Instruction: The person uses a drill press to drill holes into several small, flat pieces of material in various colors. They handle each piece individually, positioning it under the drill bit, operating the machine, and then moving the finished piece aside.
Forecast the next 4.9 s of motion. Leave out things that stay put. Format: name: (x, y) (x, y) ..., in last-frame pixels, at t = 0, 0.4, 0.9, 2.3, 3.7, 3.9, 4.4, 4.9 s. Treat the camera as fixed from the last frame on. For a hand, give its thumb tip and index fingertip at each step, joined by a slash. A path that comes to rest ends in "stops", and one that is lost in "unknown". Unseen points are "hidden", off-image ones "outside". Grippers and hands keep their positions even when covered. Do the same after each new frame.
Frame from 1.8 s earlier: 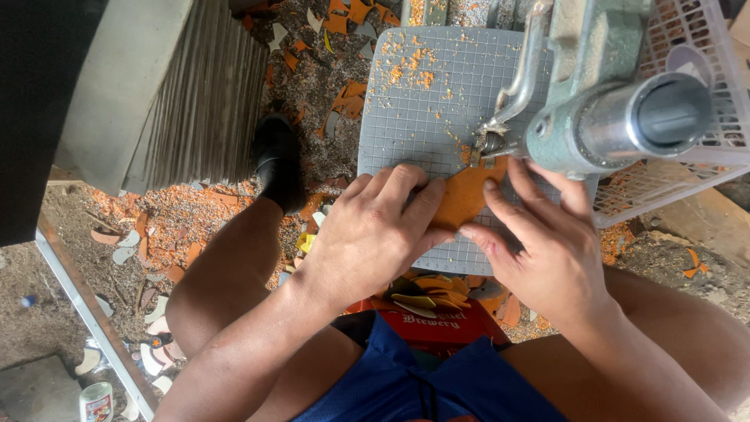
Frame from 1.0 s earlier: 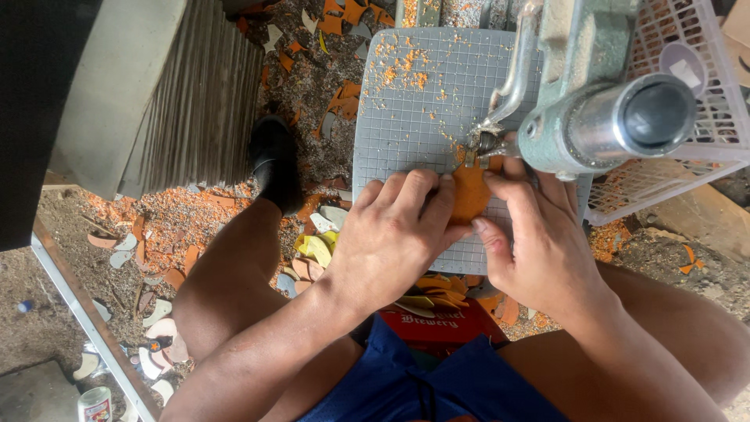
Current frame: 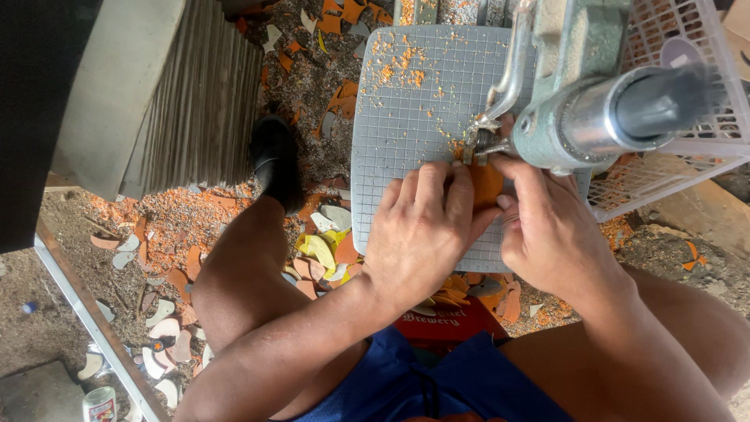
orange flat piece: (485, 182) (478, 176) (482, 171) (479, 133) (473, 98) (473, 95) (494, 88) (541, 172)
orange trimmed strip: hidden hidden hidden (457, 114) (457, 114) (457, 114) (458, 138) (331, 39)
left hand: (494, 215)/(460, 170) (477, 225)/(453, 156) (425, 158)/(471, 123) (417, 151)/(452, 114) (412, 134)/(437, 96) (414, 134)/(437, 95) (453, 148)/(465, 121) (347, 70)/(320, 6)
right hand: (520, 216)/(502, 160) (490, 206)/(502, 182) (470, 209)/(498, 188) (498, 177)/(513, 142) (496, 152)/(514, 112) (502, 145)/(513, 109) (516, 133)/(519, 104) (551, 191)/(565, 163)

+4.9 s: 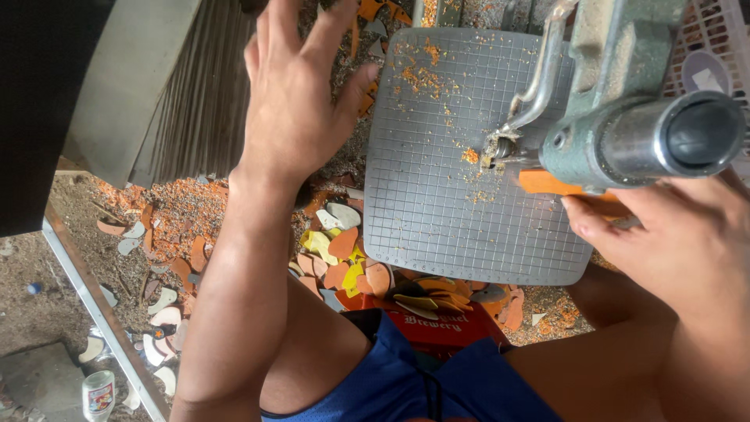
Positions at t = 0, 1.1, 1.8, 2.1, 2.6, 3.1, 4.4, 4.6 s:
orange flat piece: (560, 185) (522, 177) (516, 172) (517, 169) (526, 173) (536, 180) (523, 202) (524, 202)
left hand: (368, 72)/(346, 7) (393, 104)/(381, 61) stops
right hand: (570, 205)/(587, 178) (541, 187)/(543, 170) (525, 176)/(557, 167) (529, 173)/(556, 161) (528, 176)/(566, 161) (520, 184)/(528, 168) (508, 247)/(515, 206) (507, 243)/(515, 204)

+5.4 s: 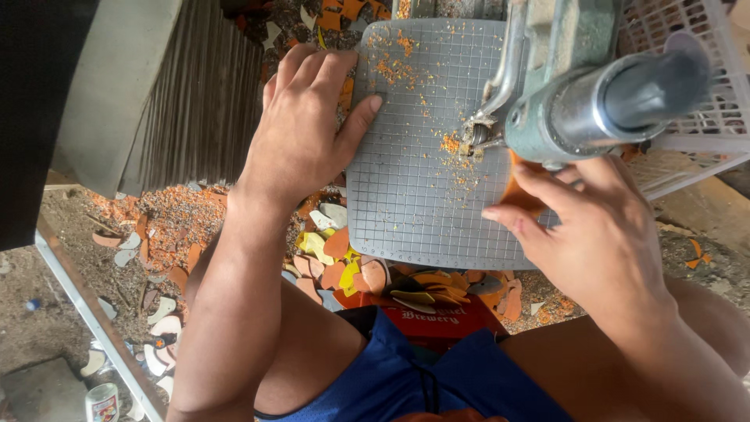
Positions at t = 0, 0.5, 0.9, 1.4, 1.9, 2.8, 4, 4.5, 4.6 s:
orange flat piece: (521, 188) (672, 146) hidden hidden hidden hidden hidden hidden hidden
dark brown and orange flat piece: hidden hidden hidden (393, 305) (470, 274) (485, 205) (461, 195) stops
left hand: (374, 103)/(347, 53) (370, 110)/(344, 66) (362, 118)/(342, 79) (360, 119)/(340, 78) (365, 118)/(344, 75) (459, 254)/(443, 215) (432, 234)/(418, 214) stops
right hand: (487, 216)/(514, 166) (559, 190)/(578, 167) (419, 267)/(425, 245) (417, 317)/(413, 313) (494, 279)/(492, 275) (502, 231)/(508, 192) (502, 212)/(494, 183) (504, 207)/(492, 182) (503, 205)/(491, 181)

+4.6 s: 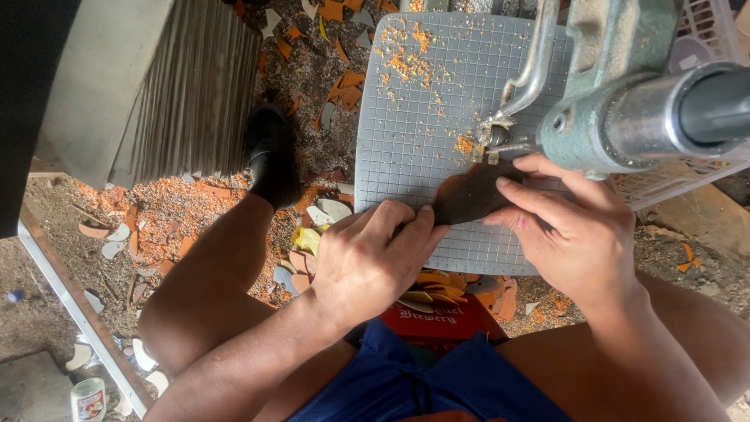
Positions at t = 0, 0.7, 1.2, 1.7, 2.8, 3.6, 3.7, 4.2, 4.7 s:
dark brown and orange flat piece: (473, 195) (482, 188) (483, 183) (488, 176) (494, 156) (495, 151) (495, 149) (496, 141) (496, 136)
left hand: (442, 233)/(429, 211) (460, 231)/(443, 213) (462, 224)/(445, 207) (471, 216)/(453, 203) (487, 206)/(461, 201) (437, 154)/(467, 128) (441, 156)/(475, 130) (448, 157)/(474, 127) (447, 162)/(472, 120)
right hand: (516, 206)/(506, 182) (526, 188)/(513, 169) (519, 186)/(517, 163) (528, 181)/(526, 152) (513, 157)/(541, 116) (474, 209)/(514, 183) (472, 203)/(510, 187) (480, 199)/(528, 214) (480, 193)/(537, 199)

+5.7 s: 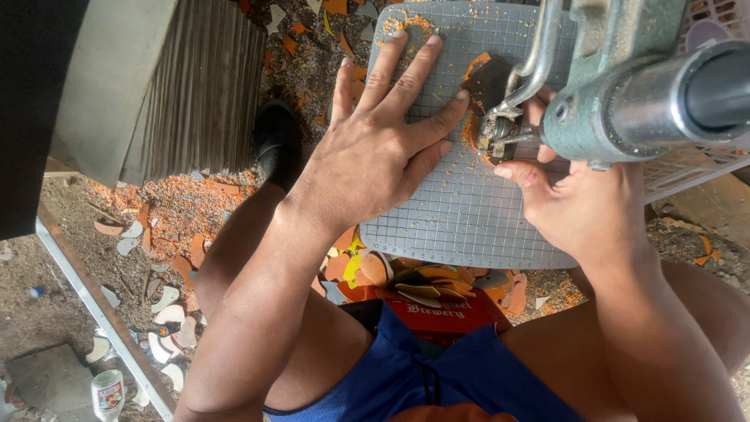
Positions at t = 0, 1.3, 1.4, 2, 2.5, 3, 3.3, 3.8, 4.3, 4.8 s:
dark brown and orange flat piece: (490, 100) (486, 74) (481, 69) hidden hidden hidden hidden hidden hidden hidden
yellow curved flat piece: hidden hidden hidden hidden hidden hidden hidden hidden (447, 306) (544, 189)
brown and orange trimmed strip: (470, 125) (470, 125) (470, 125) (461, 122) (455, 120) (360, 99) (298, 86) (316, 94) (315, 99) (323, 101)
left hand: (444, 153)/(462, 106) (441, 147)/(452, 98) (442, 147)/(453, 98) (463, 142)/(482, 108) (422, 106)/(439, 94) (323, 63)/(320, 37) (328, 71)/(325, 60) (348, 80)/(345, 71) (348, 84)/(342, 76) (355, 89)/(351, 77)
right hand: (499, 170)/(527, 112) (515, 138)/(529, 113) (520, 126)/(533, 107) (636, 62)/(671, 36) (619, 180)/(640, 175) (436, 230)/(450, 218) (438, 225)/(448, 213) (438, 222)/(444, 207) (480, 303)/(461, 278) (582, 223)/(584, 200)

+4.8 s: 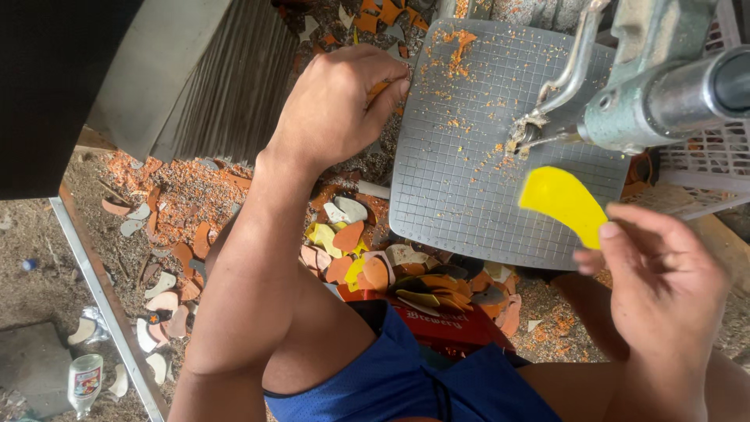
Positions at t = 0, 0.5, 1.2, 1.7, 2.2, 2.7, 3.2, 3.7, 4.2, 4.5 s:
yellow curved flat piece: (565, 202) (523, 219) (511, 188) (514, 184) (516, 180) (516, 174) (521, 167) (526, 158) (530, 148) (531, 143)
left hand: (405, 85)/(403, 73) (458, 209)/(455, 192) (470, 226)/(466, 198) (475, 221)/(469, 198) (484, 220)/(472, 200) (490, 215)/(474, 199) (498, 210)/(478, 199) (506, 206)/(484, 195) (514, 199)/(494, 188) (518, 194)/(497, 182)
right hand: (599, 236)/(601, 216) (534, 247)/(537, 213) (536, 209)/(530, 189) (538, 195)/(532, 186) (542, 184)/(534, 177) (532, 184)/(536, 166) (544, 169)/(560, 136) (544, 154)/(569, 119) (562, 138)/(574, 111) (562, 141)/(573, 115)

